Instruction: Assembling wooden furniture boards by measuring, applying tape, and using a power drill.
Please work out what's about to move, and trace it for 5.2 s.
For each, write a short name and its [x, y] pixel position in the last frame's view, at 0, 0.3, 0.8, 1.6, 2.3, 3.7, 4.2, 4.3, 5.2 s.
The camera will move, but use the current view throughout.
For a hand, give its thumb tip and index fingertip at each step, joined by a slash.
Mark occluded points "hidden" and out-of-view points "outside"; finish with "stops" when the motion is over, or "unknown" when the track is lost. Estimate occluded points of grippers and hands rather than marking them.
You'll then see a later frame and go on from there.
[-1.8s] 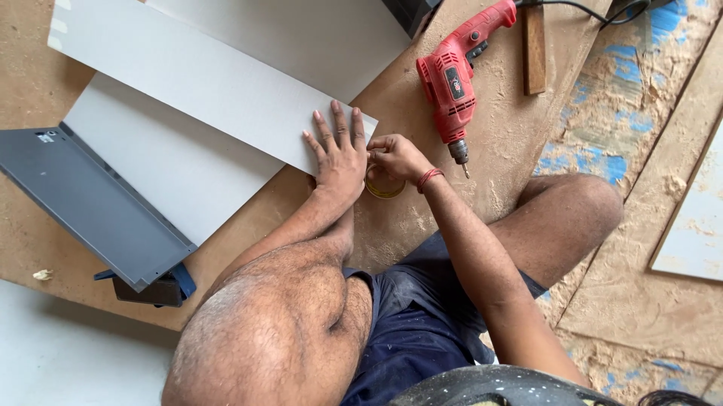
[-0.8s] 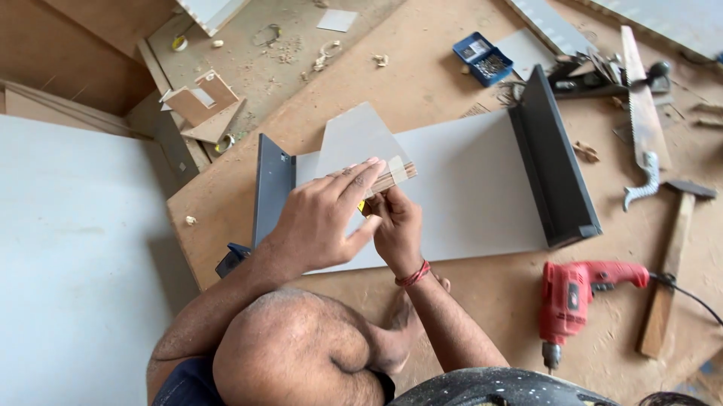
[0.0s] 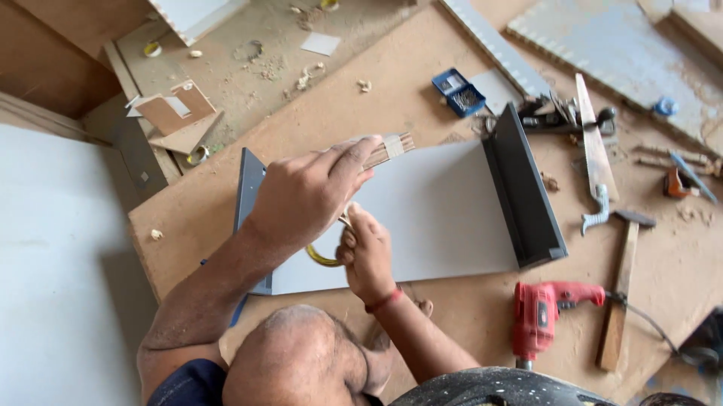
long white laminated plywood board: [371, 155] [356, 128] [349, 131] [361, 140] [362, 149] [367, 124] [362, 133] [362, 134] [361, 143]
masking tape roll with yellow core: [330, 242] [355, 193] [338, 186] [344, 190] [340, 206] [342, 170] [333, 181] [331, 181] [336, 197]
left hand: [367, 171]/[367, 127] [355, 149]/[372, 97] [313, 135]/[326, 135] [321, 120]/[319, 121] [323, 180]/[327, 147] [297, 156]/[305, 140] [309, 152]/[307, 149] [302, 138]/[302, 142] [307, 189]/[322, 154]
right hand: [357, 209]/[347, 218] [372, 210]/[384, 160] [345, 200]/[365, 164] [352, 204]/[363, 187] [349, 195]/[349, 191] [347, 189]/[370, 137] [331, 190]/[340, 156] [332, 189]/[345, 163] [336, 200]/[344, 186]

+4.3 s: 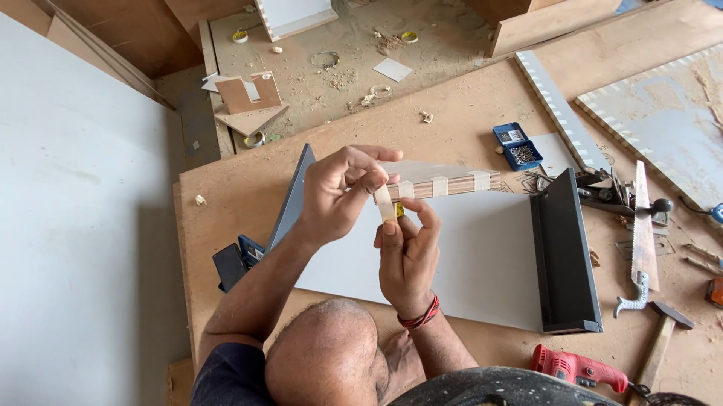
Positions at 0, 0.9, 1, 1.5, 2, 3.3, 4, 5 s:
long white laminated plywood board: [435, 180] [430, 188] [429, 190] [424, 194] [429, 207] [428, 181] [473, 208] [475, 234]
masking tape roll with yellow core: [391, 214] [386, 229] [375, 226] [373, 244] [458, 233] [445, 340] [568, 331] [554, 322]
left hand: [380, 170]/[378, 173] [373, 216]/[390, 188] [373, 217]/[389, 190] [393, 219]/[391, 193] [399, 231]/[402, 208] [409, 144]/[405, 137] [449, 203]/[464, 204] [431, 210]/[440, 209]
right hand: [391, 221]/[407, 201] [385, 232]/[395, 221] [383, 221]/[381, 224] [397, 220]/[394, 229] [466, 228]/[469, 207] [459, 325]/[458, 322] [620, 329]/[592, 304] [575, 321]/[562, 304]

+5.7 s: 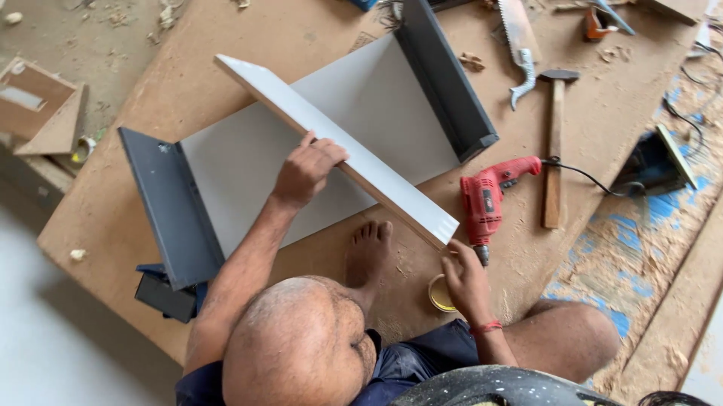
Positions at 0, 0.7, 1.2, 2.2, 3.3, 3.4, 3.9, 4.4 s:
long white laminated plywood board: [342, 152] [341, 157] [341, 156] [355, 166] [320, 187] [326, 192] [330, 191] [316, 184]
left hand: [329, 155]/[343, 153] [309, 156]/[292, 134] [335, 174]/[333, 167] [314, 166]/[332, 167] [318, 167]/[339, 159] [313, 170]/[336, 159] [309, 175]/[335, 162] [324, 175]/[338, 166]
right hand: [443, 264]/[445, 244] [439, 252]/[443, 234] [435, 249]/[440, 233] [446, 253]/[443, 249] [407, 284]/[403, 274] [407, 284]/[400, 277] [402, 289]/[392, 286] [402, 287]/[392, 283]

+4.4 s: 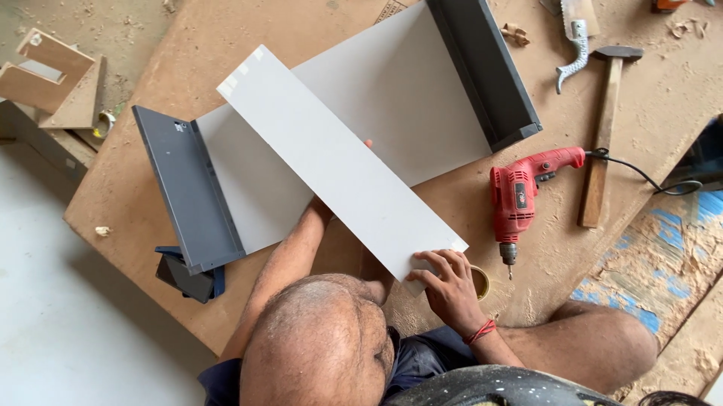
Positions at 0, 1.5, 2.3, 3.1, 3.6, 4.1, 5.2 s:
long white laminated plywood board: [337, 166] [350, 155] [343, 158] [362, 181] [347, 175] [352, 172] [358, 176]
left hand: [345, 155]/[361, 144] [325, 173]/[335, 165] [324, 177]/[328, 167] [332, 190]/[332, 178] [336, 199]/[333, 186] [337, 203]/[331, 217] [269, 205]/[286, 191]
right hand: [425, 280]/[414, 276] [477, 238]/[469, 226] [471, 241]/[467, 227] [485, 236]/[477, 221] [508, 223]/[486, 215] [497, 225]/[490, 198] [501, 135]/[506, 111]

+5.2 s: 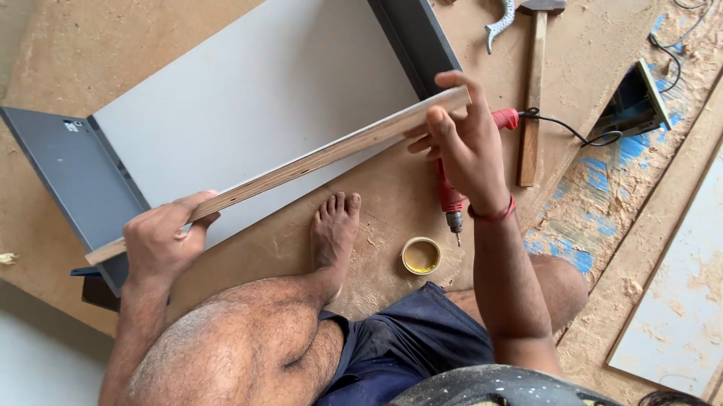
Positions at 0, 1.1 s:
long white laminated plywood board: [288, 171] [285, 197]
left hand: [190, 214]/[208, 194] [249, 231]/[246, 211]
right hand: [438, 114]/[441, 83] [471, 135]/[481, 111]

